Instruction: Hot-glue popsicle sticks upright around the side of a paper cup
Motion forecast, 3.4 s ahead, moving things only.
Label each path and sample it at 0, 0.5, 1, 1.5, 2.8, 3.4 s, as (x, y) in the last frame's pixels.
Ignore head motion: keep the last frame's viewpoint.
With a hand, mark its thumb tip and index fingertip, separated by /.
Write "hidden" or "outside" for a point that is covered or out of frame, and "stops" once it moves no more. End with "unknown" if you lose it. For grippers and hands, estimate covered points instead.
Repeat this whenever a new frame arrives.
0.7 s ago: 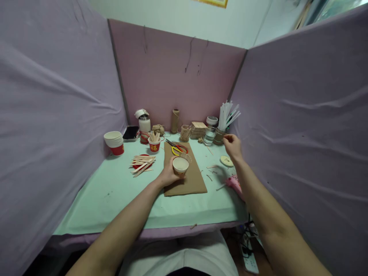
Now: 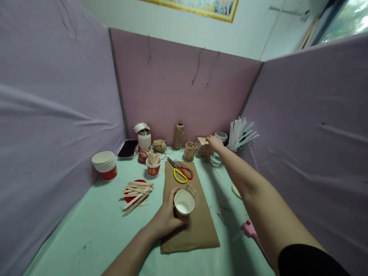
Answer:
paper cup with popsicle sticks on its side: (185, 203) (185, 203) (185, 203) (182, 195) stops
flat bundle of popsicle sticks: (204, 140) (203, 140) (204, 139) (206, 131) (215, 206) (213, 218)
left hand: (185, 219)/(181, 188) (184, 223)/(182, 190) (184, 223)/(180, 189) (183, 209)/(180, 186) (213, 198)/(223, 197) (225, 212)/(222, 206)
right hand: (206, 144)/(206, 142) (204, 142)/(203, 138) (205, 141)/(205, 139) (210, 135)/(208, 135) (238, 216)/(237, 205) (222, 221)/(223, 225)

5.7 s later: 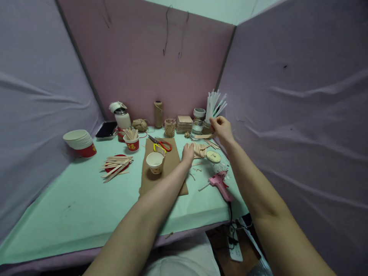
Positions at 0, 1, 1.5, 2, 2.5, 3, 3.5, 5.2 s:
single popsicle stick: hidden hidden hidden hidden (180, 172) (169, 181) (141, 166) (135, 153)
pink hot glue gun: (219, 183) (219, 183) (219, 183) (219, 183) (219, 183) (219, 183) (219, 184) (182, 185)
right hand: (210, 117)/(215, 124) (211, 155)/(210, 157) (192, 152)/(195, 150) (191, 148)/(194, 144) (180, 180)/(182, 181) (172, 192)/(174, 194) (218, 190)/(226, 184) (184, 194)/(175, 191)

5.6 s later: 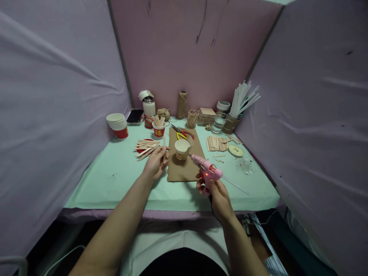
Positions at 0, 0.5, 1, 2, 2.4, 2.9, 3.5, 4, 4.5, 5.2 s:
single popsicle stick: (164, 147) (170, 155) (173, 160) (178, 166) (179, 166) (178, 162) (179, 164) stops
pink hot glue gun: (208, 170) (203, 172) (202, 172) (203, 172) (205, 173) (205, 172) (201, 173) stops
left hand: (168, 147)/(169, 150) (173, 156)/(177, 153) (175, 160)/(180, 157) (180, 165)/(183, 164) (181, 167)/(181, 166) (180, 163)/(181, 164) (181, 165)/(184, 163) stops
right hand: (209, 178)/(199, 176) (205, 180)/(195, 179) (203, 180)/(194, 179) (204, 180)/(195, 174) (206, 182)/(196, 179) (205, 182)/(196, 177) (202, 183)/(193, 180) (203, 184)/(193, 181) (201, 184)/(193, 183) (202, 185)/(194, 185)

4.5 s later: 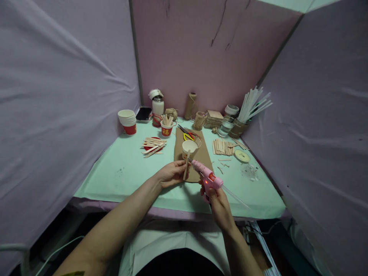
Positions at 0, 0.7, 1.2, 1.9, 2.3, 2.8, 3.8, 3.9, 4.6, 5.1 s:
single popsicle stick: (187, 165) (187, 165) (187, 165) (184, 160) (182, 158) (180, 155) (178, 155) (178, 155) (188, 160) (191, 160)
pink hot glue gun: (208, 176) (209, 176) (209, 177) (206, 181) (205, 182) (204, 183) hidden hidden (249, 179) (254, 172)
left hand: (189, 165)/(191, 164) (189, 166)/(190, 164) (189, 165)/(189, 164) (185, 162)/(185, 161) (185, 161)/(184, 159) (183, 158)/(182, 158) (180, 156)/(178, 155) (180, 156)/(178, 155) (191, 164)/(187, 162) (188, 164)/(189, 159)
right hand: (209, 185)/(199, 183) (209, 186)/(200, 185) (210, 187)/(201, 186) (207, 190)/(198, 189) (206, 192)/(198, 189) (205, 193)/(197, 190) unknown

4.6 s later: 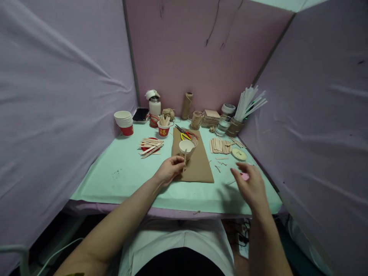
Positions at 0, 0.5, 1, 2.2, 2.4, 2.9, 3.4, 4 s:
paper cup with popsicle sticks on its side: (187, 149) (187, 149) (188, 148) (186, 156) stops
single popsicle stick: (185, 159) (187, 160) (193, 154) stops
pink hot glue gun: (244, 176) (249, 170) stops
left hand: (188, 163)/(184, 162) (185, 163)/(186, 159) (181, 154)/(182, 153) (189, 156)/(186, 153) stops
right hand: (232, 169)/(235, 166) (194, 156)/(197, 164) (200, 148)/(198, 152) (193, 140)/(192, 145) (193, 141)/(192, 145) (192, 141)/(191, 143) stops

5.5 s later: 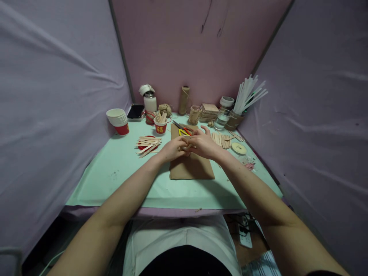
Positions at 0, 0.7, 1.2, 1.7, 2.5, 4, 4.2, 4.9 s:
single popsicle stick: hidden hidden (190, 147) hidden hidden (196, 146) (198, 144) hidden
left hand: (188, 154)/(189, 150) (181, 151)/(185, 135) (183, 154)/(189, 133) (185, 155)/(189, 136) (186, 152)/(186, 152) (192, 153)/(187, 154) (192, 151)/(190, 153) (192, 148)/(191, 151)
right hand: (188, 149)/(188, 150) (193, 145)/(187, 140) (194, 146)/(190, 145) (192, 149)/(189, 146) (195, 148)/(193, 150) (196, 148)/(192, 140) (203, 144)/(195, 136) (200, 141)/(194, 136)

